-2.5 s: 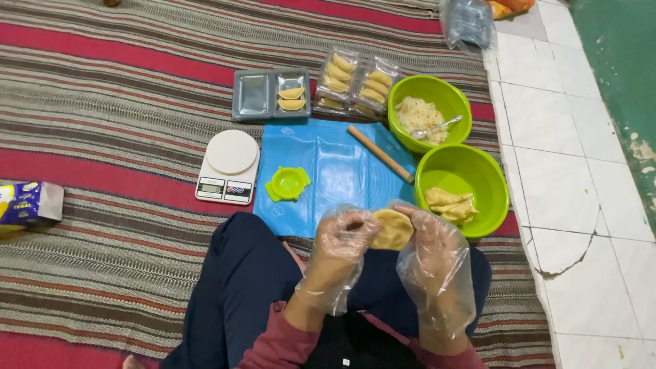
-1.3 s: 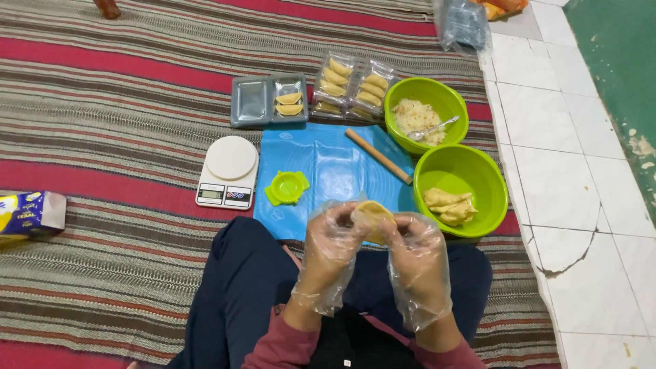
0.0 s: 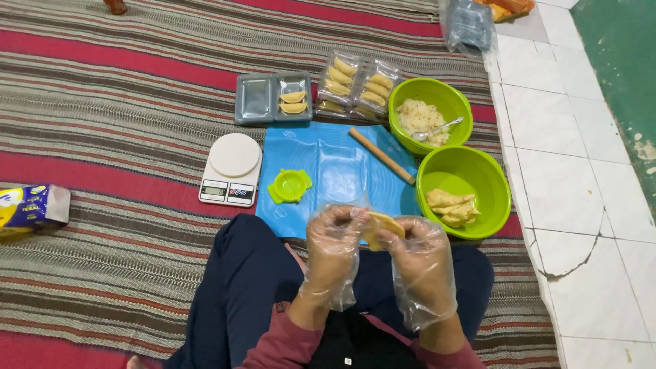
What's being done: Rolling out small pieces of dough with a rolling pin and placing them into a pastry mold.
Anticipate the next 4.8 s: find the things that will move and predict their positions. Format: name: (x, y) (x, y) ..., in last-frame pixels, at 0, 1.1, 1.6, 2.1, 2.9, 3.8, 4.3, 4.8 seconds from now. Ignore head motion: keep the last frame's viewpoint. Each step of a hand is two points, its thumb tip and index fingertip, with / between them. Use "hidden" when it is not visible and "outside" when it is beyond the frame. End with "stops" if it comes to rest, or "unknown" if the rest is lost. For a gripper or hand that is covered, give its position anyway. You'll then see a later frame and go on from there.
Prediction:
small flat piece of dough: (381, 230) (381, 235) (378, 237) (383, 232) (384, 227) (386, 237) (377, 235) (366, 232)
left hand: (368, 220)/(363, 216) (375, 230)/(365, 226) (378, 226)/(376, 222) (382, 230)/(377, 224) (375, 219)/(367, 217) (392, 241)/(375, 208) (380, 230)/(369, 220) (370, 224)/(357, 214)
right hand: (377, 235)/(380, 230) (386, 243)/(385, 232) (387, 236)/(389, 222) (392, 231)/(395, 227) (381, 229)/(386, 217) (397, 212)/(398, 214) (384, 211)/(380, 225) (364, 217)/(365, 214)

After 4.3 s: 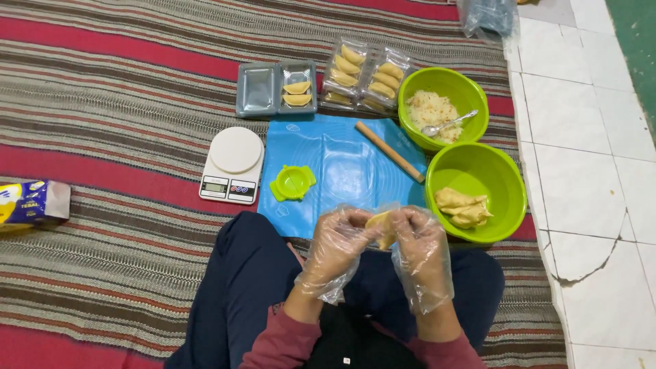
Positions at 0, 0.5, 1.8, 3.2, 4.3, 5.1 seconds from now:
small flat piece of dough: (382, 229) (370, 223) (346, 183) stops
wooden rolling pin: (390, 152) (390, 152) (374, 147) (342, 172) (341, 181) (345, 172)
left hand: (387, 229)/(376, 217) (376, 219)/(363, 207) (332, 201)/(324, 191) (323, 184)/(317, 177) (325, 199)/(318, 191) (327, 190)/(321, 185)
right hand: (393, 210)/(388, 225) (370, 213)/(371, 208) (383, 164)/(387, 153) (357, 174)/(363, 153) (343, 181)/(360, 161) (362, 177)/(374, 157)

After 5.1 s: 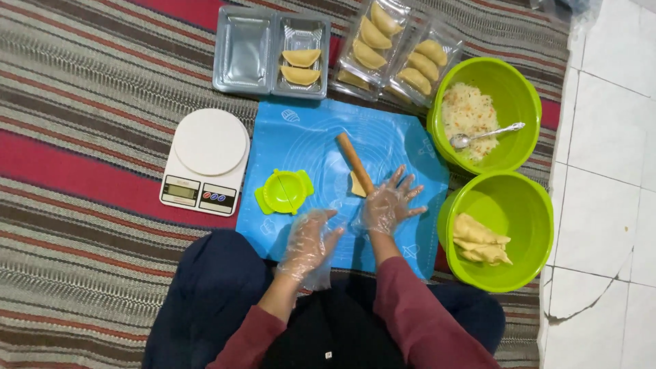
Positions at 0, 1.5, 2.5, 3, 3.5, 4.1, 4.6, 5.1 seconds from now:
wooden rolling pin: (364, 178) (357, 191) (364, 180) (361, 181) (360, 177) (365, 171) (368, 161) (371, 155)
left hand: (344, 226)/(336, 211) (337, 230)/(328, 214) (339, 225)/(331, 206) (366, 221)/(364, 189) (360, 220)/(359, 198) stops
right hand: (383, 186)/(403, 165) (367, 199)/(374, 188) (368, 160)/(388, 139) (386, 178)/(403, 154) (381, 173)/(394, 145) (384, 159)/(399, 133) (381, 149)/(393, 121) (386, 139)/(390, 131)

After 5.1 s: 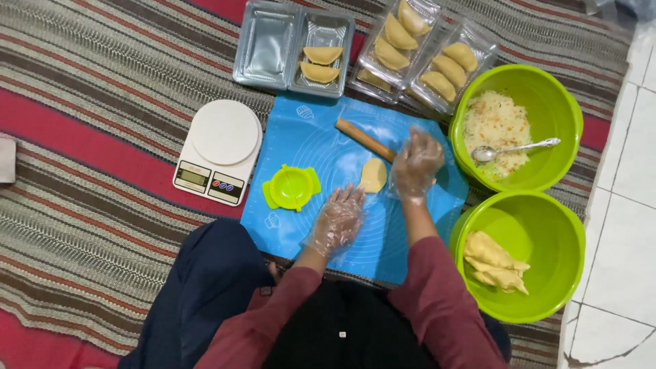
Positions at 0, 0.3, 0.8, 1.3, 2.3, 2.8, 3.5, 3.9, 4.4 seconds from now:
small flat piece of dough: (374, 175) (374, 175) (366, 179) (357, 176) stops
wooden rolling pin: (386, 153) (387, 151) (387, 151) (382, 155) (365, 184) (365, 181) (363, 176) (365, 172) (369, 166)
left hand: (364, 217)/(364, 197) (358, 219)/(357, 198) (345, 219)/(330, 191) (351, 223)/(350, 196) (348, 220)/(343, 189) (351, 221)/(344, 192) (354, 221)/(354, 190) stops
right hand: (404, 137)/(410, 129) (376, 176)/(390, 166) (374, 178)/(380, 175) (388, 167)/(398, 160) (365, 167)/(382, 142) (367, 162)/(383, 136) (386, 164)/(402, 142) (384, 160)/(399, 137) (385, 155)/(400, 129)

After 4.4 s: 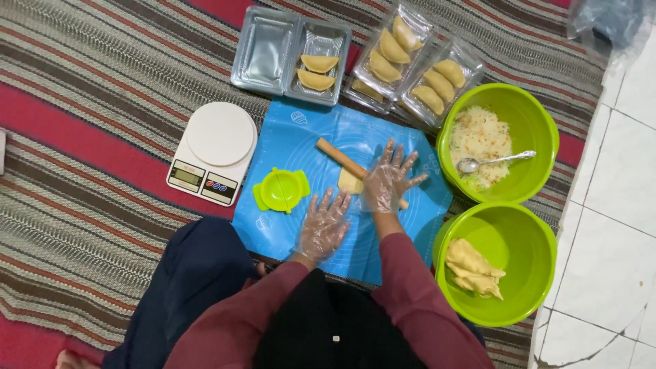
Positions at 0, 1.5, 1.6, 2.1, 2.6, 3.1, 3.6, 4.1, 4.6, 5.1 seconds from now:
small flat piece of dough: (352, 179) (352, 179) (352, 179) (354, 174) (362, 188) stops
wooden rolling pin: (362, 173) (373, 155) (373, 155) (373, 155) (373, 155) (373, 163) (366, 195) (365, 186) (366, 180) (370, 173)
left hand: (347, 224)/(349, 197) (342, 222)/(342, 195) (342, 221)/(341, 195) (339, 222)/(335, 205) (342, 216)/(337, 201) (343, 225)/(349, 203) (346, 225)/(348, 200) (345, 222)/(353, 201) (344, 227)/(355, 206) (347, 225)/(358, 205)
right hand: (377, 163)/(391, 140) (373, 177)/(384, 188) (366, 180)/(377, 191) (370, 172)/(372, 178) (371, 201)/(389, 203) (384, 160)/(383, 160) (384, 176)/(397, 156) (375, 168)/(391, 142) (381, 154)/(397, 133) (395, 144)/(413, 125)

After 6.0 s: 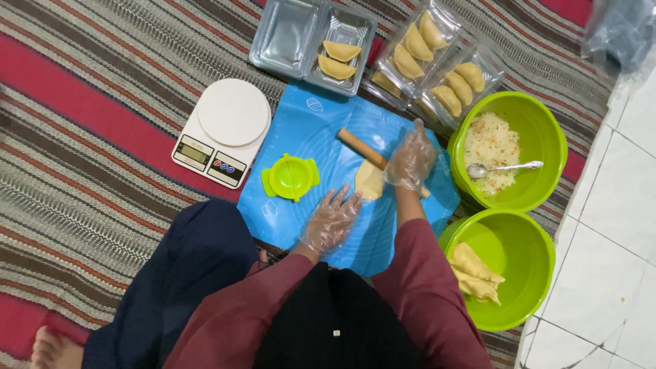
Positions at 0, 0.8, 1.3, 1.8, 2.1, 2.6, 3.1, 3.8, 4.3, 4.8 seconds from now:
small flat piece of dough: (370, 179) (370, 179) (370, 179) (370, 179) (370, 179) (375, 202) (357, 214) (354, 205) (344, 199) (344, 199)
wooden rolling pin: (383, 164) (385, 156) (392, 171) (392, 171) (392, 171) (392, 171) (392, 171) (392, 171) (349, 199) (346, 199)
left hand: (352, 218)/(361, 202) (348, 219)/(359, 199) (359, 236)/(367, 209) (353, 178)/(339, 177) (344, 173)/(327, 176) (375, 195)/(367, 194) (351, 205)/(354, 189) (342, 215)/(342, 196) (334, 227)/(327, 197) (333, 224)/(328, 198)
right hand: (401, 143)/(415, 120) (393, 142)/(414, 119) (390, 204)/(400, 195) (417, 221)/(414, 208) (422, 224)/(416, 212) (419, 223)/(414, 212) (370, 223)/(371, 215) (393, 199)/(401, 190) (358, 213)/(362, 209) (358, 192)/(383, 172)

